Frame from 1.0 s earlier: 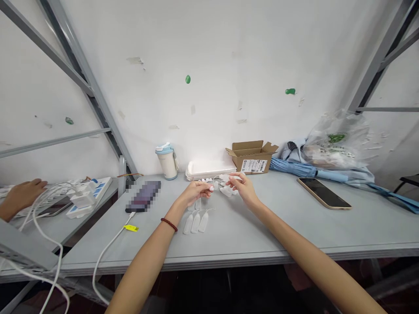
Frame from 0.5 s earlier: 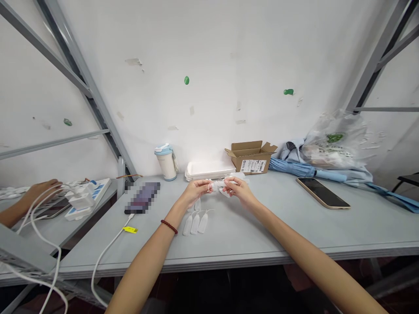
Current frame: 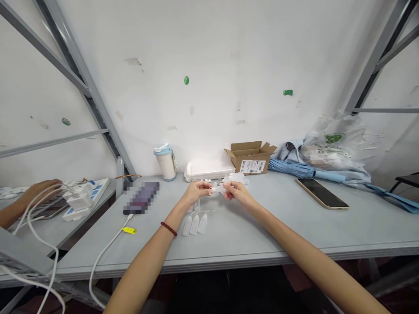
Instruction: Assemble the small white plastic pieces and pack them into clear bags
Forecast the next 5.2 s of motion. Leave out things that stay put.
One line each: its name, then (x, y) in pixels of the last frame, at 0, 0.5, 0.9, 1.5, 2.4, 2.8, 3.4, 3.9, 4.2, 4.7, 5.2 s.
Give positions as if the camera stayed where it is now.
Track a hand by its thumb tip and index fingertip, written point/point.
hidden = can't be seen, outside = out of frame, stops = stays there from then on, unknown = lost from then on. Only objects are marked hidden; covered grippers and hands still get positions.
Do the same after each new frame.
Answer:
translucent small plastic bottle: (219, 188) (220, 186) (220, 188) (219, 187) (221, 187) (218, 187) (218, 187) (223, 178) (228, 178) (229, 180) hidden
left hand: (215, 191)/(213, 188) (216, 182)/(216, 191) (218, 188)/(215, 193) (217, 184)/(216, 194) (219, 191)/(216, 197) (217, 183)/(215, 195) (216, 184)/(214, 195) (202, 177)/(204, 181) (194, 182)/(199, 181) (196, 187)/(203, 185) (196, 187)/(200, 185)
right hand: (222, 182)/(225, 190) (224, 180)/(226, 188) (222, 182)/(226, 190) (222, 182)/(224, 189) (224, 183)/(230, 193) (221, 185)/(220, 187) (220, 188)/(220, 194) (227, 179)/(225, 181) (232, 179)/(230, 176) (232, 182)/(231, 179) (227, 188)/(226, 185)

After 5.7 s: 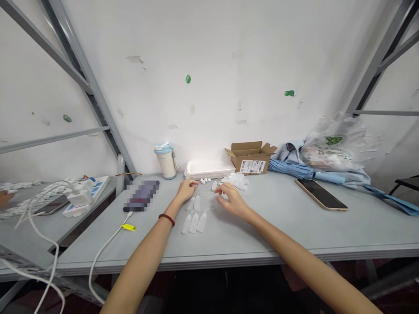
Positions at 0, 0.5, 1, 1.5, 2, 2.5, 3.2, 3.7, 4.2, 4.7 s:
translucent small plastic bottle: (202, 222) (201, 223) (210, 211) (213, 193) (214, 192) (217, 193) (218, 191) stops
left hand: (196, 186)/(200, 185) (197, 182)/(201, 182) (199, 183)/(200, 182) (211, 191)/(209, 187) (212, 194)/(212, 190) (216, 193)/(213, 195) (217, 191)/(214, 194) (215, 182)/(213, 195) (216, 191)/(217, 191) (216, 188)/(213, 196)
right hand: (218, 196)/(215, 195) (207, 225)/(198, 222) (210, 213)/(207, 216) (215, 203)/(212, 201) (220, 200)/(218, 199) (221, 193)/(222, 191) (222, 190)/(224, 190) stops

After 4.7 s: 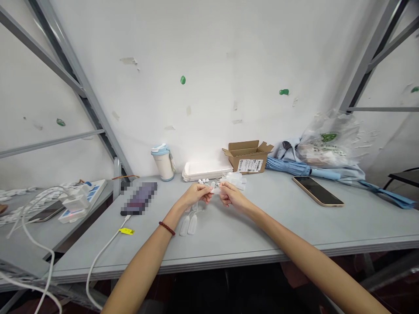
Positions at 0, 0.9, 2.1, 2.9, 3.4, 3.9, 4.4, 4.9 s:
translucent small plastic bottle: (216, 190) (214, 188) (215, 187) (226, 182) (230, 179) (227, 180) hidden hidden
left hand: (214, 188)/(212, 196) (212, 182)/(209, 195) (215, 183)/(213, 194) (211, 181)/(209, 190) (198, 179)/(202, 180) unknown
right hand: (219, 188)/(222, 189) (218, 190)/(213, 185) (218, 188)/(215, 186) (229, 175)/(232, 188) (229, 178)/(226, 172) (226, 185)/(223, 179) (208, 198)/(204, 194) (197, 204)/(197, 206)

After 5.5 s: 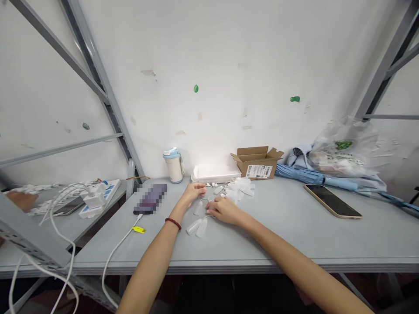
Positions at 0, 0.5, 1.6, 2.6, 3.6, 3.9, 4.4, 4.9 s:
translucent small plastic bottle: (206, 206) (208, 194) (215, 189) stops
small white plastic cap: hidden (206, 188) (212, 188) (213, 190) (213, 190) (214, 190) (214, 189) hidden
left hand: (209, 189)/(207, 186) (209, 185)/(209, 186) (213, 191)/(214, 188) (216, 192)/(215, 191) stops
right hand: (208, 210)/(207, 209) (213, 201)/(209, 198) (220, 192)/(217, 192) (221, 189)/(219, 188) (219, 187)/(220, 188) (219, 188)/(220, 188) (219, 186)/(221, 187) (218, 188)/(220, 193)

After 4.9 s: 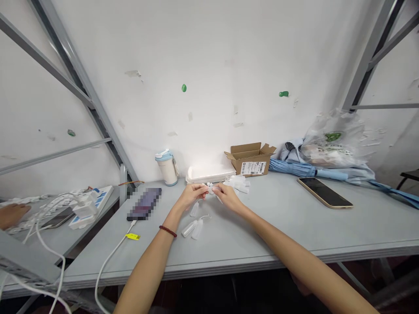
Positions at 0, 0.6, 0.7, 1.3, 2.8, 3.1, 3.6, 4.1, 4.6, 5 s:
translucent small plastic bottle: (211, 189) (210, 188) (210, 188) (209, 187) (226, 184) (226, 185) hidden hidden hidden hidden
left hand: (210, 188)/(208, 192) (209, 182)/(207, 194) (210, 183)/(207, 194) (208, 182)/(206, 191) (206, 191)/(214, 187) (209, 190)/(215, 188) (211, 194)/(217, 190) (203, 191)/(211, 186) (203, 193)/(210, 189) (192, 192)/(196, 190)
right hand: (213, 188)/(215, 193) (212, 189)/(211, 190) (212, 188)/(214, 194) (213, 188)/(213, 191) (230, 182)/(223, 181) (228, 184)/(225, 184) (202, 211)/(197, 209) (195, 221)/(192, 212) (196, 218)/(195, 216) (202, 211)/(199, 211)

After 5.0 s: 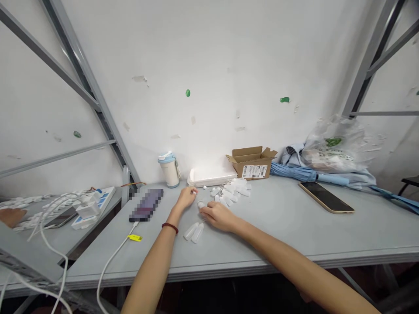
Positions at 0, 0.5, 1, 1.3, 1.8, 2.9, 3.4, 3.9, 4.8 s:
translucent small plastic bottle: (201, 206) (206, 192) (212, 192) (214, 192) stops
small white plastic cap: hidden (203, 188) (207, 190) (209, 191) (211, 189) (214, 190) (212, 192) (213, 190) hidden
left hand: (194, 194)/(198, 192) (204, 186)/(205, 190) (210, 186)/(207, 193) (212, 189)/(208, 195) (212, 189)/(212, 189) (215, 193)/(213, 191) (217, 194)/(215, 194) (215, 186)/(214, 196) (215, 188)/(212, 196)
right hand: (204, 213)/(201, 214) (212, 202)/(208, 203) (219, 194)/(219, 194) (221, 191)/(221, 191) (220, 189)/(222, 191) (218, 189)/(223, 192) stops

